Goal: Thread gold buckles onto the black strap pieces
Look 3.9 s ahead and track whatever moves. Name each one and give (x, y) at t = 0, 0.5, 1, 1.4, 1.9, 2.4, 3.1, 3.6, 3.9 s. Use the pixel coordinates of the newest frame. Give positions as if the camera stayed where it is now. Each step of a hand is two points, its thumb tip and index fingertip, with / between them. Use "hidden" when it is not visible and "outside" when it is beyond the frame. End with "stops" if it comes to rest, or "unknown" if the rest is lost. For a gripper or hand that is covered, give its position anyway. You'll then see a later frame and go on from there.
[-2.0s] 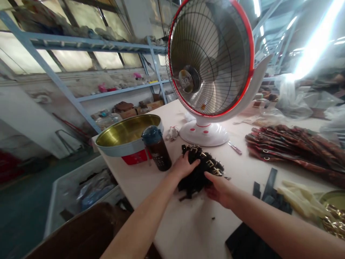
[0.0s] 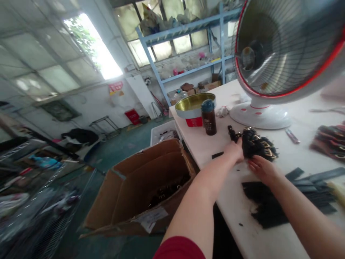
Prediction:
bundle of black straps with gold buckles: (253, 146) (253, 141) (245, 140) (249, 133) (260, 133) (175, 144) (150, 190) (152, 177) hidden
left hand: (244, 158)/(241, 138) (254, 158)/(245, 137) (248, 133)/(244, 130) (252, 134)/(250, 134) (253, 135)/(254, 128) (171, 151)/(171, 149) (150, 192)/(150, 192) (156, 182)/(155, 182) (180, 159)/(182, 159)
right hand: (253, 157)/(252, 155) (257, 146)/(254, 148) (251, 130)/(252, 138) (252, 129)/(253, 134) (259, 135)/(266, 142) (175, 148)/(185, 148) (150, 191)/(155, 192) (149, 177)/(149, 176) (168, 148)/(168, 143)

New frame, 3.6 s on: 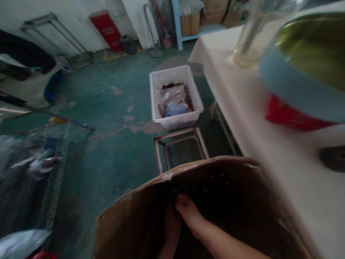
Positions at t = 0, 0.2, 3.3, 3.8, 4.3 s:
left hand: (184, 203)/(180, 198) (273, 225)/(271, 216) unknown
right hand: (176, 206)/(173, 197) (284, 235)/(279, 210) unknown

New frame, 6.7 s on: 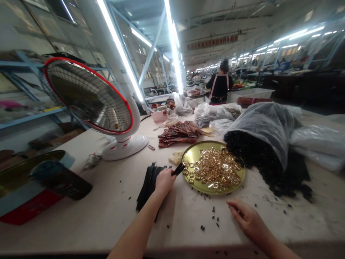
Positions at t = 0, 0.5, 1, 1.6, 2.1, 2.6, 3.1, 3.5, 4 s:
single black strap: (177, 171) (192, 194) (229, 237) (227, 207) (224, 225) (212, 234) (212, 228) (223, 230) (231, 233)
single black strap: hidden (186, 168) (218, 232) (203, 232) (175, 198) (172, 193) stops
left hand: (177, 175)/(175, 175) (191, 174)/(191, 176) (225, 216)/(226, 218) (205, 212)/(206, 208) (172, 182)/(168, 175) (214, 213)/(216, 206) (213, 211)/(214, 203) (222, 216)/(223, 207) (228, 215)/(230, 209)
right hand: (232, 210)/(226, 205) (223, 201)/(219, 197) (228, 200)/(233, 207) (251, 207)/(254, 211) (239, 254)/outside (229, 255)/(229, 249) (220, 183)/(220, 182) (262, 183)/(261, 181) (259, 180)/(257, 179)

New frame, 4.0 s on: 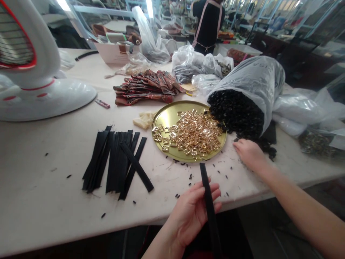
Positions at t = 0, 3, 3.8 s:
single black strap: (209, 205) (215, 199) (194, 174)
small black keeper loop: (236, 141) (219, 193) hidden
left hand: (208, 189)/(209, 180) (217, 205)/(217, 207) (198, 174)/(198, 182)
right hand: (236, 147)/(234, 146) (223, 196)/(220, 186) (211, 143)/(211, 142)

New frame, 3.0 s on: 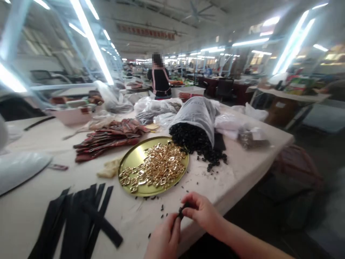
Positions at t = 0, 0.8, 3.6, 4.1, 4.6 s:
single black strap: (180, 218) (160, 203) hidden (162, 218) (164, 223)
gold buckle: hidden (174, 167) hidden (174, 206) (175, 211)
left hand: (181, 223)/(184, 225) (162, 201)/(166, 210) unknown
right hand: (183, 211)/(183, 203) (176, 169)/(175, 168) unknown

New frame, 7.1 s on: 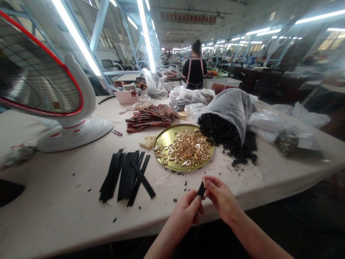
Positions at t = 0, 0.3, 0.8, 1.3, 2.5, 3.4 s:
single black strap: (201, 192) (201, 192) (198, 192) (200, 192) (201, 190) (193, 176)
left hand: (201, 197)/(204, 201) (199, 197)/(204, 200) (200, 193)/(200, 194) (198, 197)/(199, 199) (199, 193)/(195, 202) (193, 175)/(193, 186)
right hand: (206, 183)/(204, 180) (205, 184)/(204, 180) (200, 184)/(201, 182) (201, 182)/(201, 183) (204, 191)/(201, 196) (222, 152)/(220, 150)

